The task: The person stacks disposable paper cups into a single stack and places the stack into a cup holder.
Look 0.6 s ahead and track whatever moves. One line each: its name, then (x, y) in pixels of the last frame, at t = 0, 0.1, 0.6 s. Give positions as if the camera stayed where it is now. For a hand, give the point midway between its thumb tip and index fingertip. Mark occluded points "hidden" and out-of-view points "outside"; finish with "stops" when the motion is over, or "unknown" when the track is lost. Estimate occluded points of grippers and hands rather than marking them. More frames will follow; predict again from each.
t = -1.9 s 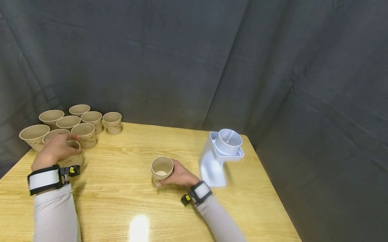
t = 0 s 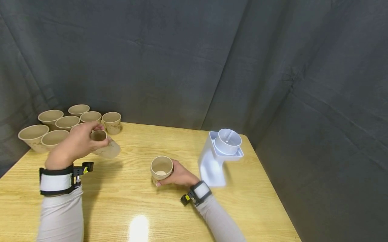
brown paper cup: hidden (109, 144) (121, 139)

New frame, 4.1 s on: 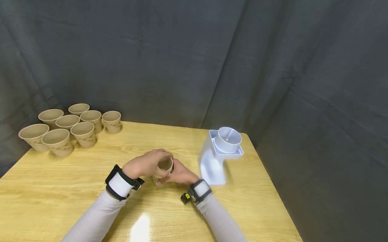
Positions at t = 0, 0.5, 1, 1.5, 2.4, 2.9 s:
left hand: (171, 168) (157, 151) (134, 131) (125, 117) (122, 121) (124, 123)

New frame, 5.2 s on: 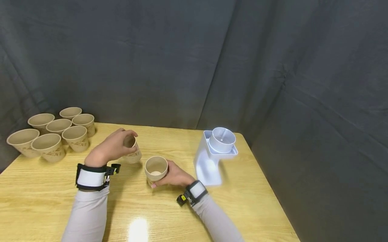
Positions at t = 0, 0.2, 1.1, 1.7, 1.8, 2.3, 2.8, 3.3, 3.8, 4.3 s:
brown paper cup: (131, 149) (134, 147) (152, 155) (156, 158) (156, 159) (158, 162) (160, 168) (159, 167) stops
left hand: (138, 143) (141, 142) (159, 150) (163, 156) (164, 157) (165, 161) (163, 172) (163, 172) (153, 165) (133, 146)

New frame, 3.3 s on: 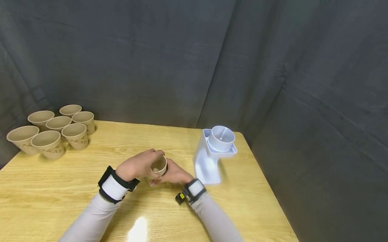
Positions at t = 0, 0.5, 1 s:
left hand: (162, 170) (152, 163) (132, 144)

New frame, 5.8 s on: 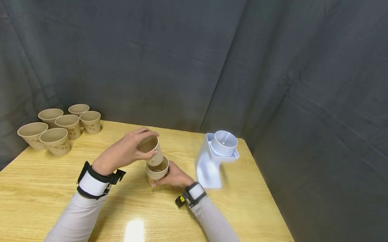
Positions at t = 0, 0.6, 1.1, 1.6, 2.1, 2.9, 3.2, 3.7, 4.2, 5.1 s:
brown paper cup: (151, 150) (155, 155) (157, 159) (158, 161) (158, 166) stops
left hand: (158, 146) (163, 152) (165, 157) (166, 161) (165, 167) (160, 150) (140, 139) (103, 129) (76, 130) (70, 135)

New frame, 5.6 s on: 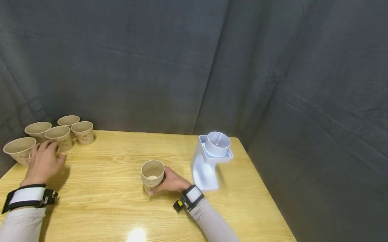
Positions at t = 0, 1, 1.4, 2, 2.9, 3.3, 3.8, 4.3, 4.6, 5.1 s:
brown paper cup: (47, 159) (62, 166) (68, 167) (87, 166) (110, 153) (124, 147) (138, 155) (143, 161) (143, 162) (145, 164)
left hand: (59, 149) (71, 157) (79, 159) (97, 161) (122, 148) (136, 142) (147, 147) (152, 153) (153, 154) (156, 156)

